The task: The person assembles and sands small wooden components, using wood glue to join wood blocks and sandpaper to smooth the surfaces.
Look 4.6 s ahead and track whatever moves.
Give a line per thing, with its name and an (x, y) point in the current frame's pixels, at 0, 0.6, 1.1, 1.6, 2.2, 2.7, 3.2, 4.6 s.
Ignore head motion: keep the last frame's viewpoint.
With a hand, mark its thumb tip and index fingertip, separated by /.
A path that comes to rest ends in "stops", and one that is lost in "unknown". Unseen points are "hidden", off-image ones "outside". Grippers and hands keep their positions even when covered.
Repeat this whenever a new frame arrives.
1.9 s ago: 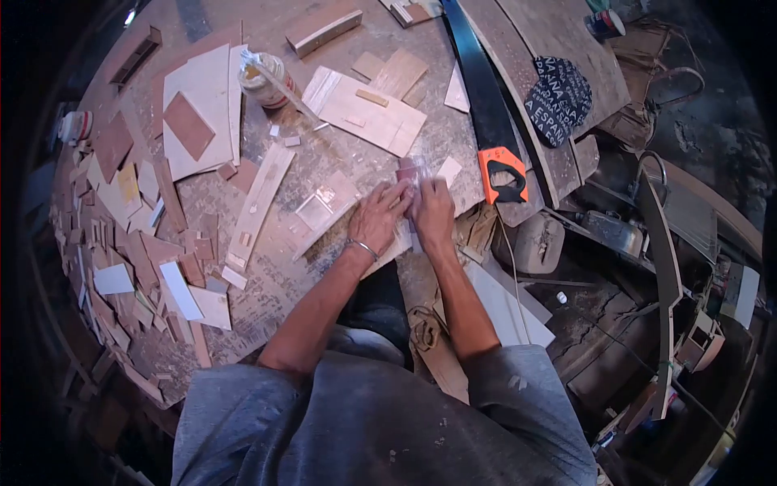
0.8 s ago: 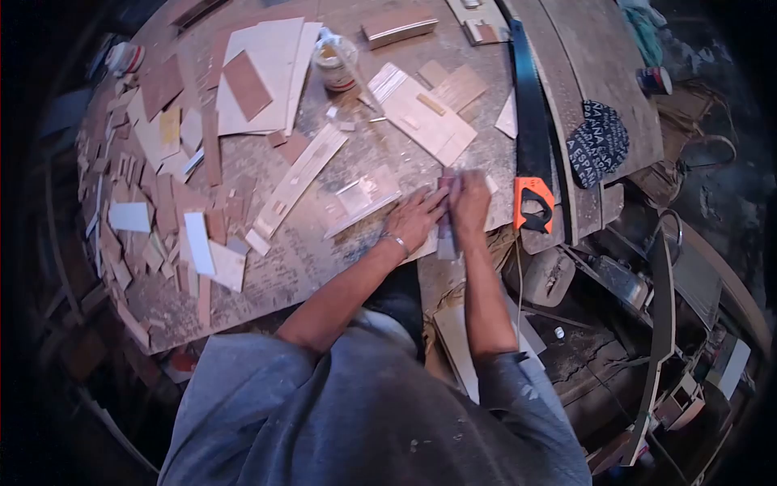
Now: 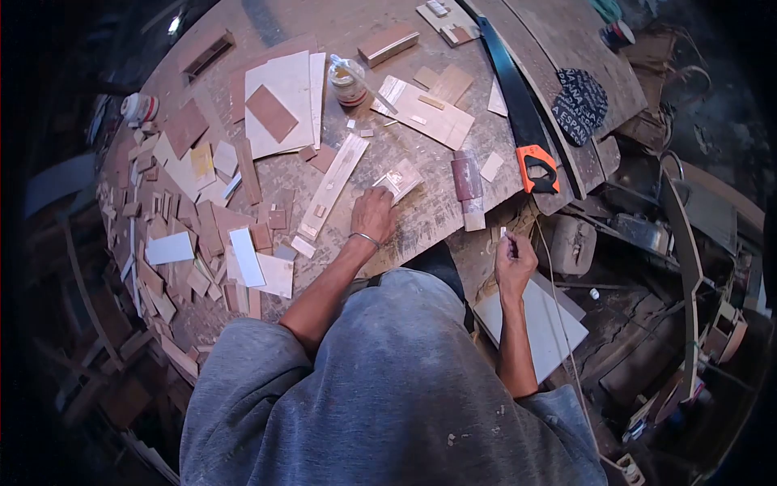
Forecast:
small pale wood strip: (503, 233) (502, 239) (479, 229) (352, 296) (334, 308) (316, 299) (321, 305) (337, 251)
miniature wooden cabinet: (390, 190) (390, 189) (398, 196) (404, 206) (399, 216) (395, 214) (405, 217) (346, 208)
left hand: (395, 211)/(390, 197) (392, 208)/(392, 194) (370, 208)/(389, 192) (337, 240)/(365, 214) (326, 247)/(360, 222) (324, 247)/(360, 225) (333, 250)/(368, 232) (291, 244)/(310, 217)
right hand: (506, 240)/(508, 235) (504, 247)/(506, 240) (484, 242)/(482, 224) (384, 310)/(366, 302) (379, 330)/(348, 317) (377, 318)/(331, 307) (370, 331)/(315, 315) (343, 292)/(335, 266)

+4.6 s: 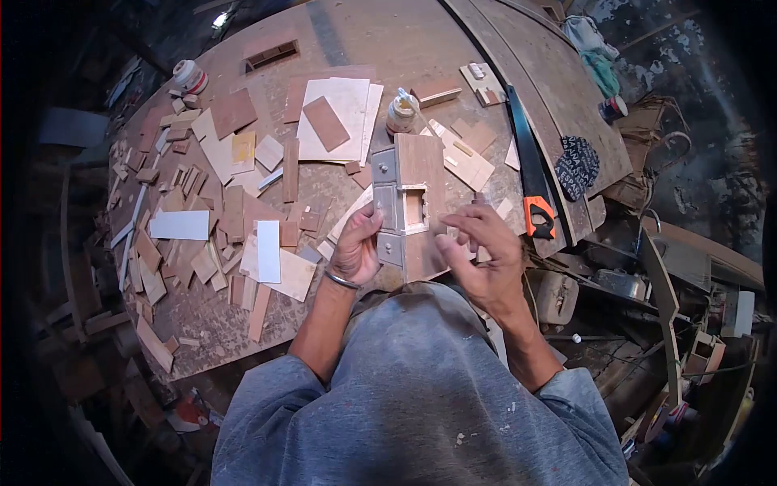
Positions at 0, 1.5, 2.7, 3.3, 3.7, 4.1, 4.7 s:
small pale wood strip: (415, 228) (464, 225) (500, 270) (528, 256) (529, 267) (528, 269) (525, 279)
miniature wooden cabinet: (409, 207) (413, 219) (416, 225) (420, 225) stops
left hand: (378, 214)/(395, 198) (408, 227)/(406, 220) (417, 243)/(417, 235) (428, 241)/(420, 235) stops
right hand: (445, 243)/(445, 219) (460, 225)/(459, 217) (500, 267)/(497, 262) (530, 254)/(526, 249) (530, 265)/(526, 260) (529, 267)/(525, 262) (526, 278)/(523, 272)

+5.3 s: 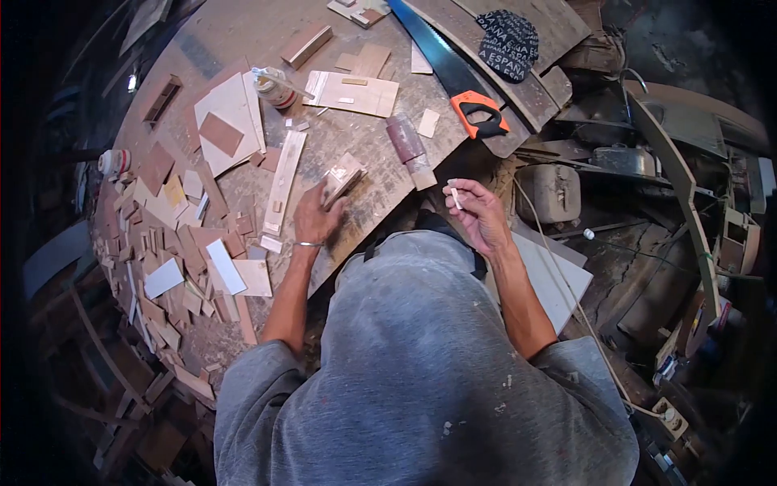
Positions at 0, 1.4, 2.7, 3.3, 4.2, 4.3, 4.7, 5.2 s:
small pale wood strip: (456, 198) (288, 186) (302, 106) (250, 110) (225, 117) (226, 116) (226, 111) (231, 108)
miniature wooden cabinet: (339, 181) hidden (306, 172) stops
thin glue applicator stick: (285, 84) (285, 84) (271, 81) (242, 79) (194, 85) stops
left hand: (338, 198)/(325, 181) (280, 196)/(282, 181) (298, 105)/(294, 96) (243, 117)/(243, 112) (217, 129)/(216, 119) (216, 129)/(217, 118) (217, 127)/(218, 118) (223, 124)/(223, 114)
right hand: (462, 197)/(453, 183) (302, 188)/(299, 177) (266, 76)/(251, 74) (249, 84)/(230, 78) (250, 123)/(220, 115) (251, 118)/(221, 113) (251, 106)/(221, 102) (258, 105)/(232, 103)

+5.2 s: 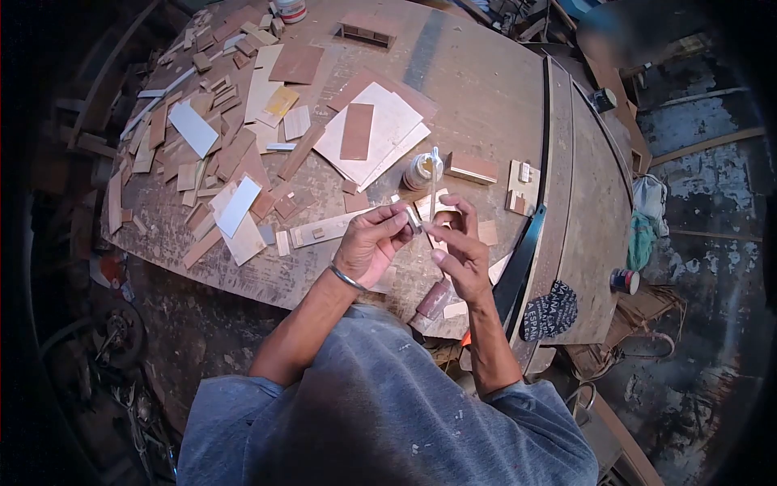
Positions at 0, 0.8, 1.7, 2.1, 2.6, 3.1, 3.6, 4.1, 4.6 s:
small pale wood strip: (414, 217) (373, 201) (380, 196) (385, 201) (395, 211) (389, 213) (406, 246) (410, 287) (422, 276)
left hand: (396, 217)/(404, 208) (358, 201)/(362, 196) (364, 199)/(369, 187) (371, 203)/(379, 193) (381, 209)/(390, 200) (374, 214)/(381, 204) (390, 248)/(394, 235) (400, 283)/(405, 273) (322, 256)/(335, 249)
right hand: (430, 259)/(423, 229) (434, 169)/(427, 155) (399, 239)/(385, 192) (405, 240)/(392, 212) (426, 234)/(406, 215) (421, 254)/(412, 213) (430, 275)/(452, 241) (408, 296)/(435, 272) (422, 280)/(437, 269)

